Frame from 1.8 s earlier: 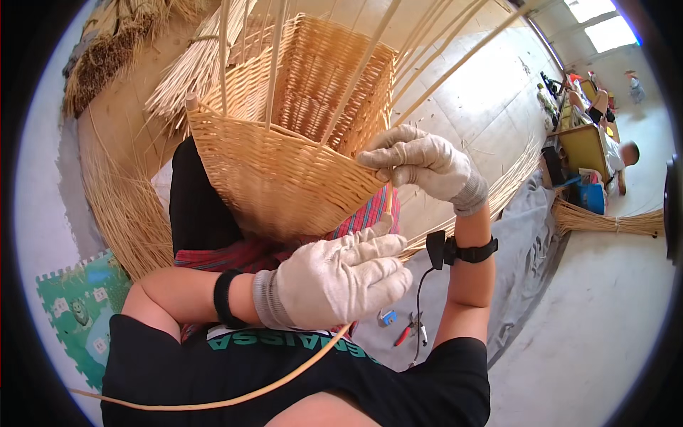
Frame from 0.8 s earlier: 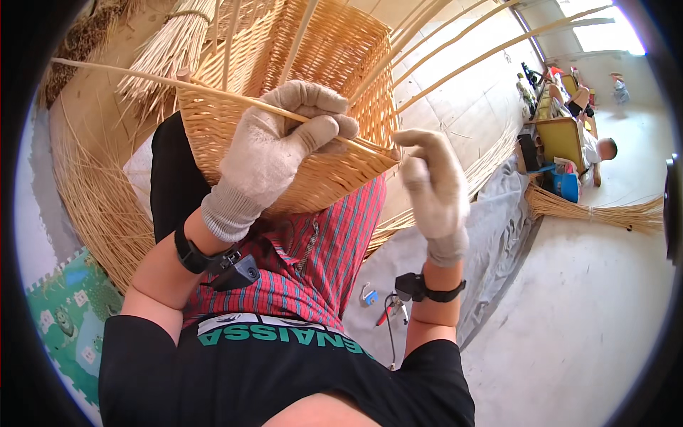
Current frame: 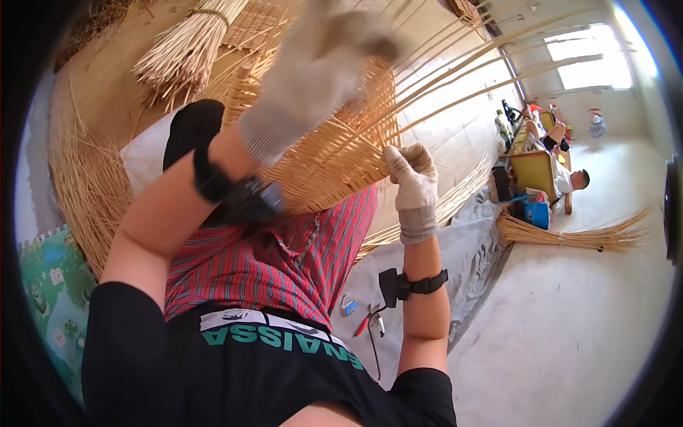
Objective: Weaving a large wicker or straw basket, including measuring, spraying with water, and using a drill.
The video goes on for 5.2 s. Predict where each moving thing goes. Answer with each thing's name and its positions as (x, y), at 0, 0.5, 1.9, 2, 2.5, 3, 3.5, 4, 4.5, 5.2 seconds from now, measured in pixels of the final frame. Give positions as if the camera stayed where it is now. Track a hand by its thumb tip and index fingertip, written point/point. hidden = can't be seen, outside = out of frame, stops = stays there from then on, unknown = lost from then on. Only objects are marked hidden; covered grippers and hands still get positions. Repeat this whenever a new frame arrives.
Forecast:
wicker basket: (318, 133) (292, 128) (306, 121) (317, 114) (280, 84) (271, 94) (273, 91) (274, 96) (261, 101) (265, 101)
thin wicker strand: (341, 126) (276, 97) (255, 65) (263, 72) (346, 118) (341, 77) (347, 110) (336, 123) (300, 78) (341, 54)
left hand: (367, 37)/outside (266, 82)/(258, 54) (269, 53)/(281, 56) (266, 58)/(275, 65) (345, 145)/(336, 108) (345, 49)/(352, 25) (394, 46)/(413, 3) (370, 51)/(374, 8) (300, 67)/(300, 63) (311, 82)/(322, 67)
right hand: (388, 150)/(397, 161) (301, 152)/(332, 104) (242, 89)/(260, 86) (252, 109)/(273, 104) (359, 125)/(361, 122) (366, 122)/(371, 123) (367, 120)/(369, 126) (353, 129)/(356, 138) (314, 93)/(338, 71) (302, 86)/(350, 58)

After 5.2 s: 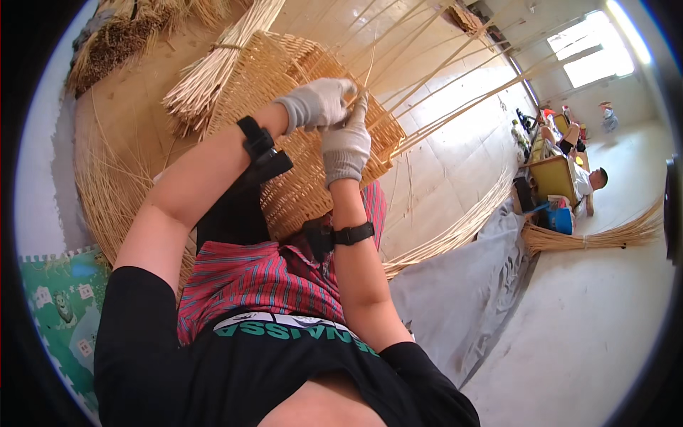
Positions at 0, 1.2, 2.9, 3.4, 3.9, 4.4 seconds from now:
wicker basket: (299, 133) (322, 121) (333, 152) (344, 149) (346, 139) (335, 133)
thin wicker strand: (363, 88) (411, 211) (358, 118) (403, 133) (389, 130) hidden
left hand: (339, 115)/(347, 100) (376, 180)/(389, 158) (276, 125)/(310, 104) (393, 137)/(398, 122) (393, 135)/(398, 130) (391, 144)/(405, 127)
right hand: (332, 119)/(372, 91) (394, 184)/(399, 185) (442, 116)/(455, 100) (423, 141)/(429, 141) (395, 155)/(396, 137) (419, 177)/(436, 166)

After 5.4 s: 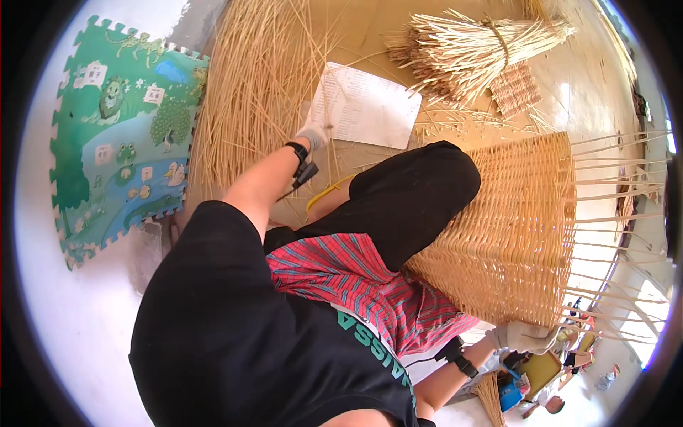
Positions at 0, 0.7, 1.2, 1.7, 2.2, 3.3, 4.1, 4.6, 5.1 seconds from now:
wicker basket: (507, 230) (512, 228) (512, 228) (516, 266) (524, 302) (518, 297) (531, 286) (527, 289) (525, 237)
thin wicker strand: hidden hidden (288, 102) (478, 195) (586, 284) (588, 272) (564, 149) (569, 229) (556, 243)
left hand: (327, 130)/(329, 127) (332, 150)/(330, 142) (294, 113)/(285, 96) (481, 181)/(493, 171) (583, 292)/(587, 290) (627, 269)/(655, 283) (565, 190)/(567, 180) (568, 209)/(570, 207) (546, 257)/(548, 249)
right hand: (550, 331)/(557, 325) (550, 329)/(560, 324) (550, 328)/(560, 324) (535, 329)/(549, 336) (525, 351)/(538, 349) (567, 282)/(554, 277) (553, 238)/(552, 234) (554, 266)/(560, 254) (533, 279)/(537, 277)

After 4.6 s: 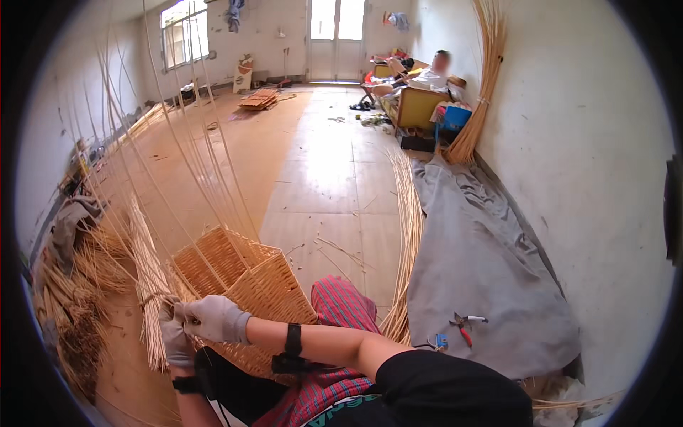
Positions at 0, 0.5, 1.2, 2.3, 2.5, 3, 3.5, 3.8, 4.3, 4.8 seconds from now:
wicker basket: (243, 299) (222, 308) (221, 312) (214, 322) (216, 321) (218, 317) (223, 319) (222, 324) (228, 316) (221, 310)
thin wicker strand: (176, 310) (220, 272) (242, 262) (177, 286) (192, 280) (209, 268) (217, 250) (222, 252) (274, 259) (305, 249)
left hand: (175, 304)/(175, 300) (236, 269)/(233, 269) (238, 241)/(224, 214) (212, 281)/(210, 278) (210, 278)/(206, 275) (209, 267)/(207, 266) (214, 254)/(212, 253) (223, 261)/(223, 258) (227, 255)/(232, 261) (274, 272)/(257, 260)
right hand: (186, 327)/(185, 316) (257, 273)/(256, 268) (255, 274)/(249, 266) (260, 284)/(258, 271) (254, 282)/(251, 266) (223, 268)/(221, 245) (225, 269)/(222, 245) (228, 265)/(221, 234) (282, 246)/(283, 246) (292, 245)/(284, 247)

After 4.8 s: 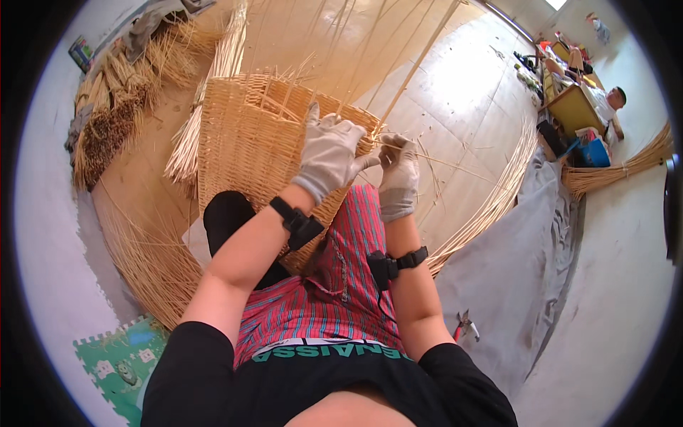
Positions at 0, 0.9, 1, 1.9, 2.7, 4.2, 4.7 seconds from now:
wicker basket: (280, 160) (281, 168) (286, 169) (322, 174) (327, 183) (334, 188) (327, 173)
thin wicker strand: (422, 156) (391, 142) (396, 144) (480, 141) (384, 125) (457, 150) (427, 158)
left hand: (373, 157)/(361, 129) (322, 140)/(324, 118) (325, 142)/(326, 126) (396, 158)/(394, 135) (369, 125)/(364, 101) (393, 145)/(399, 120) (408, 170)/(414, 156)
right hand: (412, 142)/(400, 137) (359, 153)/(377, 135) (370, 156)/(383, 138) (426, 157)/(435, 154) (400, 149)/(382, 125) (446, 143)/(454, 137) (449, 180)/(451, 157)

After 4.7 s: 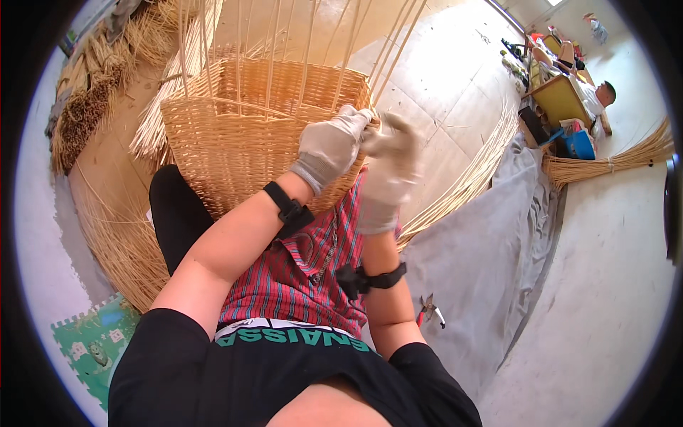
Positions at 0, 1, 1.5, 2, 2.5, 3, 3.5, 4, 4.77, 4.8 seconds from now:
wicker basket: (267, 139) (267, 129) (265, 130) (296, 145) (303, 136) (284, 138) (277, 138) (280, 128) (294, 123) (293, 123)
blue tape measure: (400, 304) (400, 304) (400, 304) (400, 304) (400, 304) (391, 304) (361, 137) (311, 131) (311, 144) (308, 150)
left hand: (353, 135)/(362, 121) (363, 125)/(369, 105) (372, 155)/(381, 134) (265, 138)/(276, 102) (267, 95)/(289, 44) (260, 97)/(285, 45) (271, 102)/(290, 48) (280, 86)/(298, 45) (288, 77)/(305, 48) (288, 76)/(305, 49)
right hand: (390, 142)/(392, 116) (379, 101)/(374, 106) (387, 107)/(386, 98) (405, 224)/(402, 223) (378, 282)/(378, 279) (387, 299)/(397, 301) (356, 137)/(372, 130) (302, 132)/(321, 126) (313, 147)/(322, 144) (311, 156)/(320, 153)

